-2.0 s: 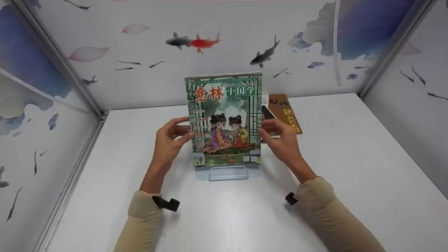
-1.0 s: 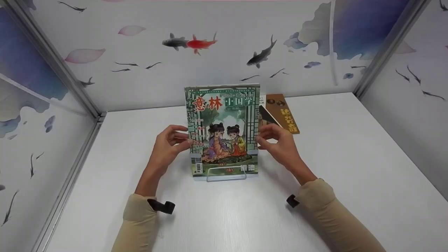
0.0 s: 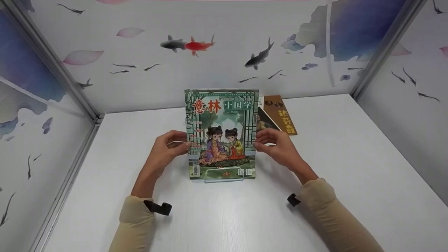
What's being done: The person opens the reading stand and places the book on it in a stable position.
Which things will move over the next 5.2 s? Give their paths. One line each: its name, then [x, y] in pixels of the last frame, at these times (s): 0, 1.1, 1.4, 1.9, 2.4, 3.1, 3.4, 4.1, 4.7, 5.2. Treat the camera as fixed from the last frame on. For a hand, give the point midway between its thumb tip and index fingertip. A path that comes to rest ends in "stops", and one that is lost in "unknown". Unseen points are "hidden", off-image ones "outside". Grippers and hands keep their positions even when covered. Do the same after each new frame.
green illustrated magazine: [222, 134] [199, 137] [192, 139] [182, 139] [168, 138] stops
light blue reading stand: [224, 177] [205, 180] [198, 181] [191, 181] [179, 180] stops
light blue reading stand: hidden [241, 118] [241, 118] [241, 118] [241, 118] [241, 118] [226, 118] [231, 120] [243, 129] [248, 137]
brown and white art book: [273, 115] [273, 115] [273, 115] [273, 115] [273, 115] [273, 115] [273, 115] [273, 116] [285, 121] [289, 124]
left hand: [194, 140] [172, 144] [165, 145] [155, 146] [142, 146] [160, 127] [216, 134] [234, 152] [244, 163] [245, 171]
right hand: [258, 142] [237, 143] [230, 143] [220, 141] [208, 140] [224, 134] [230, 141] [241, 148] [256, 162] [261, 167]

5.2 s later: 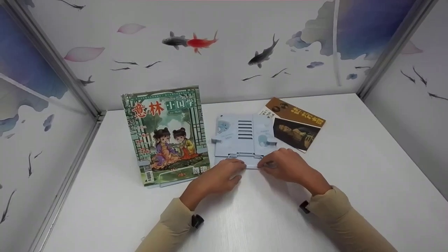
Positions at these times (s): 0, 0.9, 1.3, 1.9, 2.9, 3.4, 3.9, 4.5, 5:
light blue reading stand: [245, 140] [246, 146] [246, 149] [246, 147] [250, 147] stops
left hand: [246, 171] [240, 168] [238, 170] [237, 172] [237, 173] [238, 170] [239, 160] [237, 152] [236, 143]
right hand: [263, 168] [263, 168] [263, 169] [262, 169] [264, 171] [263, 171] [260, 168] [267, 156] [276, 142]

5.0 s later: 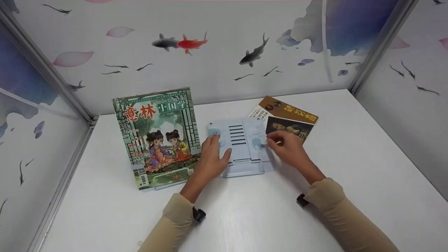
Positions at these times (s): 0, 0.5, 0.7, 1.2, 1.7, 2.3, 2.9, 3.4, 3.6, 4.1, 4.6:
left hand: [230, 142] [228, 138] [227, 138] [226, 133] [225, 128] [218, 125] [215, 124] [216, 121] [216, 118] [223, 113] [226, 109]
right hand: [270, 140] [270, 138] [268, 138] [272, 133] [276, 128] [279, 128] [280, 133] [282, 139] [281, 141] [278, 148] [263, 161]

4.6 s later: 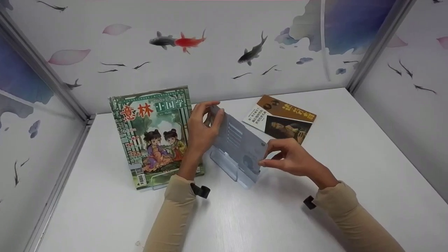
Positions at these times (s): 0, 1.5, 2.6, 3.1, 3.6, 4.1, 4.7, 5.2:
left hand: [225, 108] [245, 128] [241, 128] [241, 128] [243, 129] [256, 130] [265, 132] [247, 119]
right hand: [262, 160] [239, 171] [253, 164] [254, 164] [256, 164] [254, 162] stops

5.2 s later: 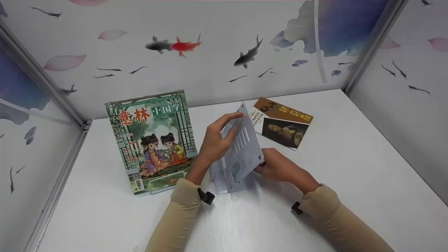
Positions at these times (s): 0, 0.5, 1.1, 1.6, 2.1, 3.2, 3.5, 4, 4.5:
light blue reading stand: [240, 150] [240, 149] [240, 149] [241, 148] [244, 146] [242, 140] stops
left hand: [243, 122] [231, 123] [231, 128] [229, 128] [226, 131] [219, 139] [217, 141] [215, 144] [219, 138]
right hand: [250, 164] [247, 176] [242, 171] [249, 163] [259, 160] [270, 147] [273, 143] [272, 139] [273, 137]

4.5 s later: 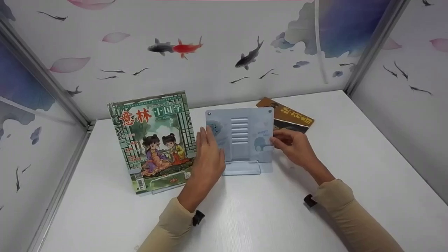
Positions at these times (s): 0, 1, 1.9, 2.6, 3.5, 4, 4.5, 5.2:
brown and white art book: [283, 122] [283, 124] [290, 132] [305, 141] [314, 139] [316, 121] [303, 105] [263, 103]
left hand: [219, 138] [294, 148] [296, 148] [292, 152] [295, 155] [293, 145] [275, 130] [234, 125]
right hand: [273, 137] [307, 121] [321, 137] [338, 147] [345, 144] [345, 130] [333, 118] [294, 120]

